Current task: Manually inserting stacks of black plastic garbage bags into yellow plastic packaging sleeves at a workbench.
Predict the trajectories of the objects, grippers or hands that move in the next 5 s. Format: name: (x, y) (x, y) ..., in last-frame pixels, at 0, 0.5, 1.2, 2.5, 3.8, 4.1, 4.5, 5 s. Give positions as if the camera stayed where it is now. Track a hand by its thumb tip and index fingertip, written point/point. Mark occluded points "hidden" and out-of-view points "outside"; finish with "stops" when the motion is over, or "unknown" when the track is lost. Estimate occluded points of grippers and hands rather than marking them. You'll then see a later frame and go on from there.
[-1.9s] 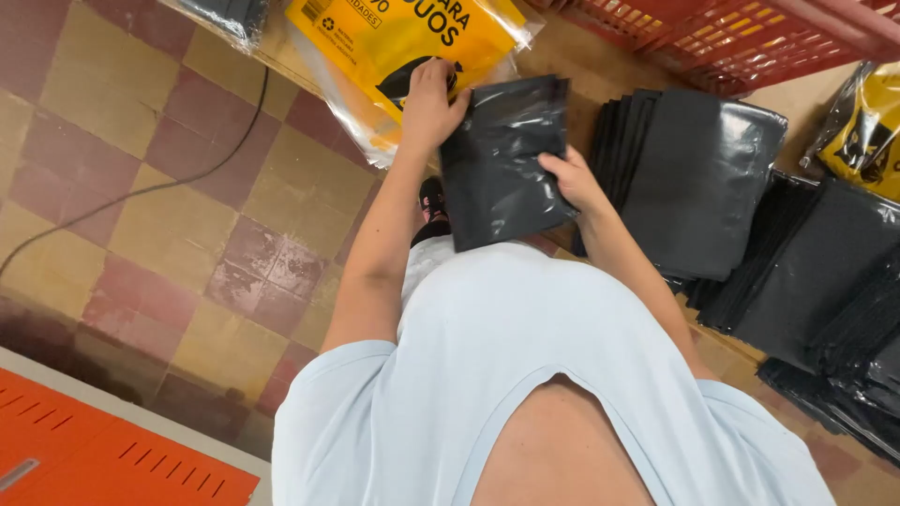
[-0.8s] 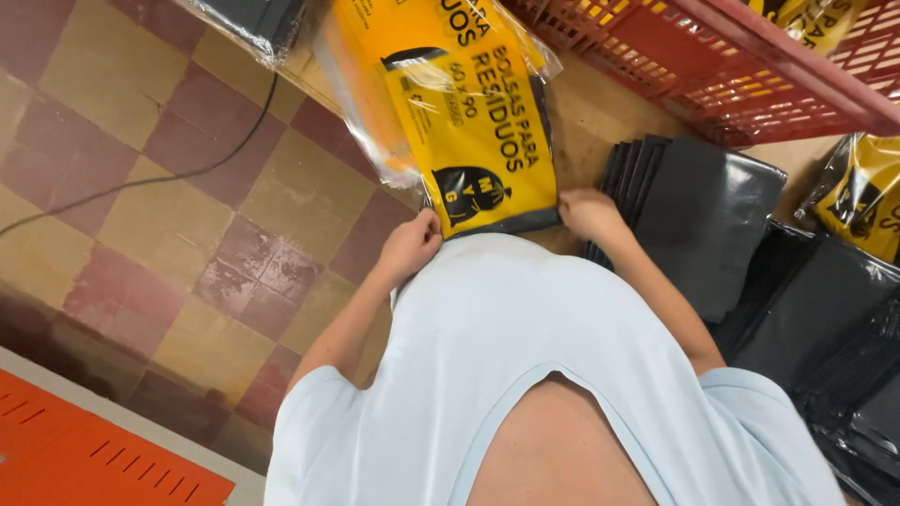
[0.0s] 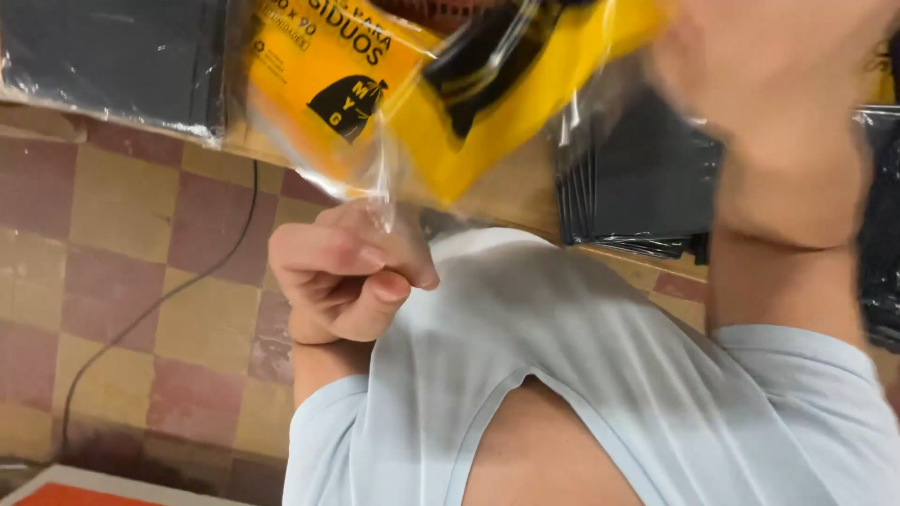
folded stack of black garbage bags: (657, 169) (657, 169) (667, 150) (490, 137) (455, 156) (436, 159) (410, 158) (393, 140)
yellow printed packaging sleeve: (335, 73) (335, 73) (335, 73) (333, 64) (311, 54) (315, 61) (321, 59) (308, 62)
left hand: (392, 282)/(366, 261) (472, 231)/(467, 225) (507, 160)/(504, 163) (380, 100)/(376, 107) (365, 100)/(375, 101) (377, 107)/(373, 103) (374, 107)/(374, 102) (333, 163)/(327, 165)

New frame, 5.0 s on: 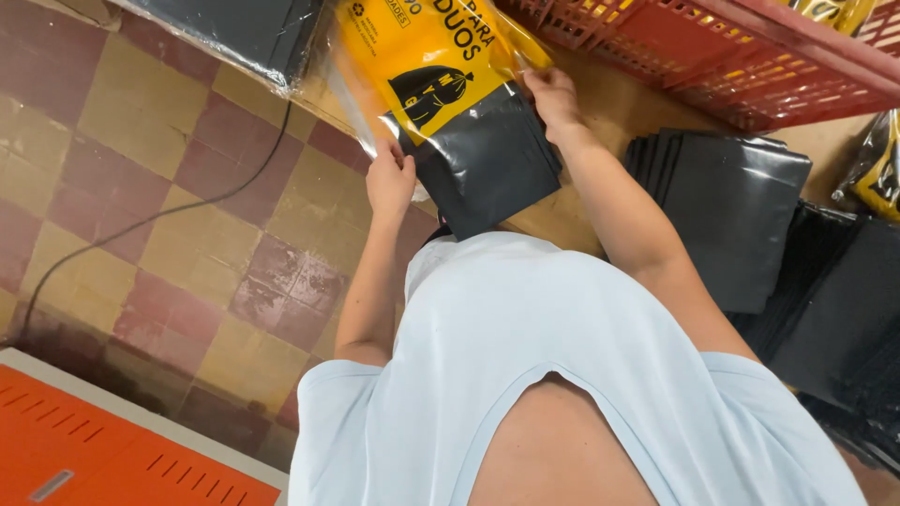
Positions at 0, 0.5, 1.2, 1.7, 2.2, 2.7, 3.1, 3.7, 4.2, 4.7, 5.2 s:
folded stack of black garbage bags: (478, 157) (484, 158) (590, 175) (778, 206) hidden hidden hidden hidden hidden hidden hidden
yellow printed packaging sleeve: (422, 59) (430, 63) (585, 185) (848, 206) hidden hidden hidden hidden hidden hidden hidden
folded stack of black garbage bags: (731, 222) (731, 222) (731, 222) (731, 222) (731, 222) (748, 252) (629, 252) (605, 202) (580, 188) (608, 194) (570, 201)
yellow printed packaging sleeve: hidden hidden (443, 73) (443, 73) (443, 73) (443, 73) (443, 73) (431, 84) (427, 47) (436, 75) (440, 81)
left hand: (406, 158)/(400, 159) (407, 155)/(409, 167) (472, 193)/(446, 200) (664, 130)/(747, 120) unknown
right hand: (526, 70)/(530, 77) (534, 71)/(525, 79) (679, 171)/(661, 195) (794, 293)/(778, 267) (659, 253)/(697, 231) (696, 258)/(699, 231) (650, 263)/(690, 230) (648, 219)/(643, 213) (620, 204)/(617, 191) (648, 207)/(648, 203) (604, 211)/(602, 195)

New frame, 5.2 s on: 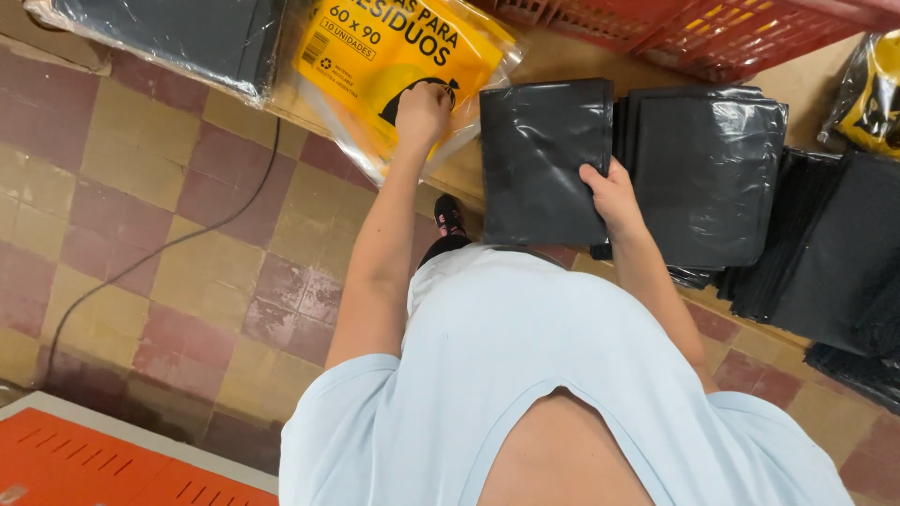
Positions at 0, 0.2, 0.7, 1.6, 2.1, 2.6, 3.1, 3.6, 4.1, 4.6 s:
folded stack of black garbage bags: (546, 163) (532, 170) (494, 174) (473, 147) (489, 139) hidden hidden hidden hidden hidden
yellow printed packaging sleeve: (401, 59) (399, 60) (415, 60) (439, 60) (479, 122) (632, 222) hidden hidden hidden hidden
folded stack of black garbage bags: (703, 180) (703, 180) (703, 180) (703, 180) (703, 180) (703, 180) (703, 180) (703, 180) (720, 188) (581, 189)
left hand: (443, 97)/(445, 117) (461, 110)/(448, 106) (475, 109)/(459, 90) (411, 155)/(394, 149) (442, 227)/(438, 231) (536, 251)/(547, 270) (651, 343)/(641, 316) (580, 169)/(571, 189) (580, 149)/(573, 166) (566, 148)/(578, 139)
right hand: (581, 168)/(578, 153) (570, 172)/(566, 158) (520, 165)/(514, 157) (530, 109)/(530, 113) (554, 200)/(557, 211) (583, 268)/(652, 125) (864, 83)/outside (646, 199)/(659, 168) (672, 194)/(672, 153) (620, 183)/(634, 139)

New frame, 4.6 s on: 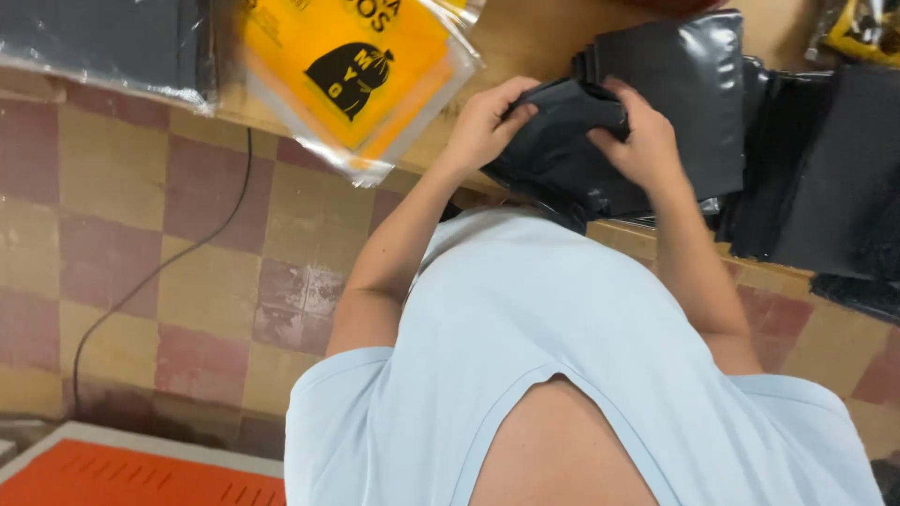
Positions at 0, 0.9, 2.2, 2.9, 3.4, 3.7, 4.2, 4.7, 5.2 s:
folded stack of black garbage bags: (555, 148) (546, 116) (490, 128) (446, 129) (471, 134) (497, 138) (588, 154) hidden hidden
yellow printed packaging sleeve: (345, 42) (342, 31) (363, 51) (346, 41) (433, 105) (434, 125) (570, 64) hidden hidden
folded stack of black garbage bags: (678, 98) (678, 98) (678, 98) (678, 98) (678, 98) (678, 98) (678, 98) (678, 98) (678, 117)
left hand: (533, 105)/(545, 93) (380, 66)/(385, 83) (435, 94)/(417, 80) (366, 134)/(346, 115) (410, 228)/(409, 201) (439, 210)/(395, 152) (440, 49)/(464, 40) unknown
right hand: (596, 134)/(605, 83) (592, 120)/(589, 118) (531, 126)/(523, 112) (460, 23)/(460, 31) (531, 168)/(535, 174) (520, 161)/(519, 176) (701, 146)/(689, 161) (595, 183)/(633, 136) (625, 148)/(626, 126)

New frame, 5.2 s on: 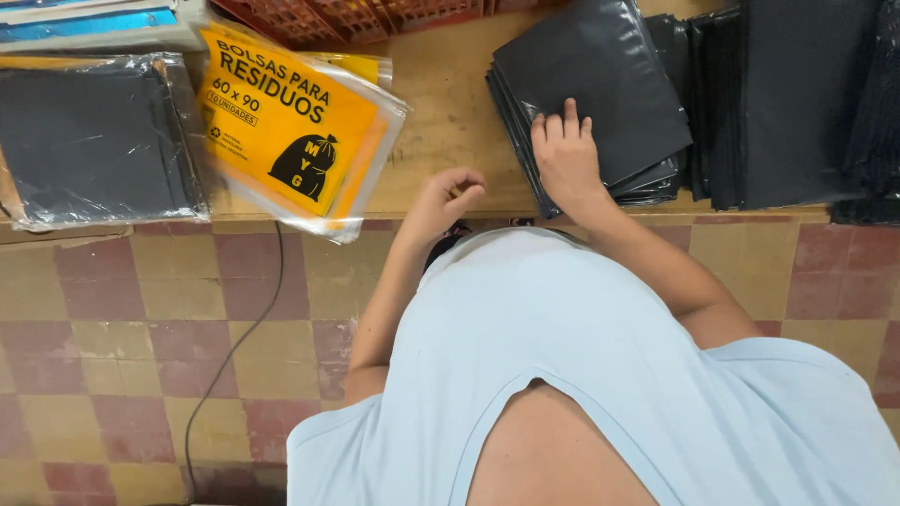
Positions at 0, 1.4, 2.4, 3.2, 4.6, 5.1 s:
folded stack of black garbage bags: (593, 91) (450, 143) (459, 152) (416, 164) (470, 153) (466, 150)
yellow printed packaging sleeve: (288, 124) (286, 117) (317, 136) (316, 124) (332, 143) (337, 143)
left hand: (484, 187)/(487, 181) (305, 139)/(314, 150) (372, 147)/(357, 140) (330, 163)/(324, 135) (370, 154)/(353, 154) (350, 156)/(361, 155)
right hand: (549, 137)/(540, 117) (473, 140)/(462, 118) (474, 142)/(466, 126) (422, 135)/(411, 121) (489, 132)/(469, 112) (489, 129)/(469, 115)

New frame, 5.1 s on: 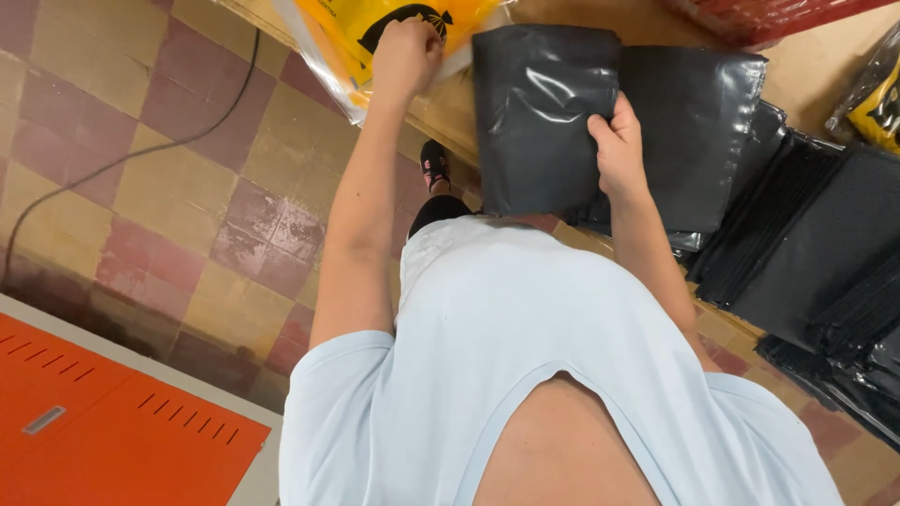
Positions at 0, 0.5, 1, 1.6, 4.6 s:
folded stack of black garbage bags: (546, 119) (513, 128) (484, 107) (467, 104) hidden
yellow printed packaging sleeve: (401, 17) (402, 15) outside outside hidden
left hand: (426, 45)/(436, 52) (436, 42)/(437, 41) (448, 53)/(445, 39) (451, 49)/(429, 17) outside
right hand: (592, 117)/(586, 92) (561, 118)/(553, 91) (512, 60)/(513, 41) (488, 21)/(509, 21) unknown

